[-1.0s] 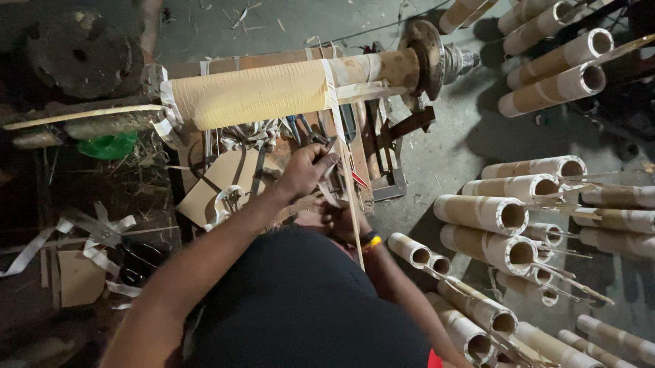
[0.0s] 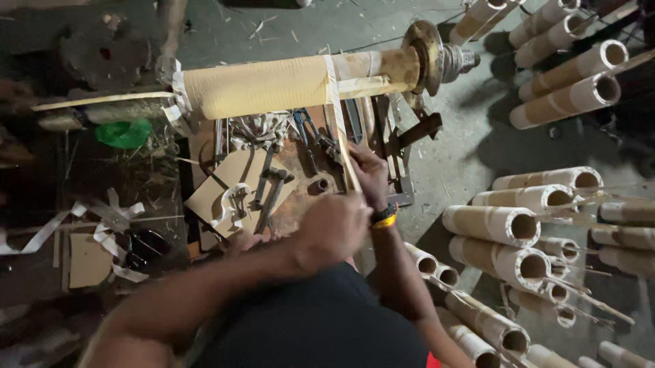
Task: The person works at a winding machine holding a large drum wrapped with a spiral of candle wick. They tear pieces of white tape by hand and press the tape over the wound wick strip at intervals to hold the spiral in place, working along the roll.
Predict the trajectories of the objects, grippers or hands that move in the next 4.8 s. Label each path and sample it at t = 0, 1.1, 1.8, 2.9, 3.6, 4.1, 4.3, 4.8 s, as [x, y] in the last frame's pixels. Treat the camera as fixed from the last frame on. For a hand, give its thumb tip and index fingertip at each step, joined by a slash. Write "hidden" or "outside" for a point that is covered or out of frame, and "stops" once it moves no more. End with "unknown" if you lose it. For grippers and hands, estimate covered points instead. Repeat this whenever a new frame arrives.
white tape strip: [349, 174] [333, 184] [354, 188] [366, 190] [356, 200] [345, 199] [339, 201] [355, 192]
long tan wick strip end: [345, 158] [351, 198] [358, 188] [356, 212] [370, 241] [361, 212] stops
left hand: [368, 209]/[356, 215] [336, 183]/[330, 189] [367, 224]/[361, 223] [353, 165]/[346, 165] [353, 210]/[360, 207] [329, 213]/[342, 207] [325, 247]/[328, 229] [372, 215]/[370, 221]
right hand: [348, 156]/[345, 146] [343, 206]/[327, 219] [360, 209]/[362, 184] [387, 213]/[378, 201] [361, 207]/[374, 189] [353, 178]/[349, 183] [355, 182]/[348, 178] [353, 190]/[349, 192]

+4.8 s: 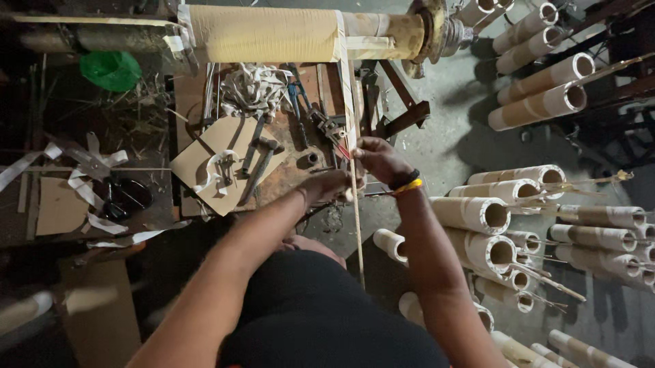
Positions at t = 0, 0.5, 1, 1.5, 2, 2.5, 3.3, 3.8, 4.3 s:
white tape strip: [351, 153] [348, 156] [346, 164] [346, 167] [340, 179] [360, 179] [350, 183] [341, 189] [353, 173]
long tan wick strip end: [354, 176] [350, 171] [348, 184] [348, 184] [351, 180] [346, 170] [348, 197] [348, 198] [348, 171]
left hand: [365, 180]/[362, 187] [344, 168]/[346, 164] [342, 176]/[342, 174] [340, 174]/[339, 173] [341, 194]/[334, 196] [385, 211]/[378, 209] [354, 177]/[352, 175] [333, 197]/[330, 198] [367, 197]/[356, 202]
right hand: [351, 147]/[348, 149] [355, 163]/[360, 161] [334, 191]/[356, 175] [359, 169]/[352, 162] [357, 165]/[353, 163] [357, 183]/[360, 181] [343, 191]/[329, 195] [355, 194]/[352, 190] [353, 190]/[352, 179]

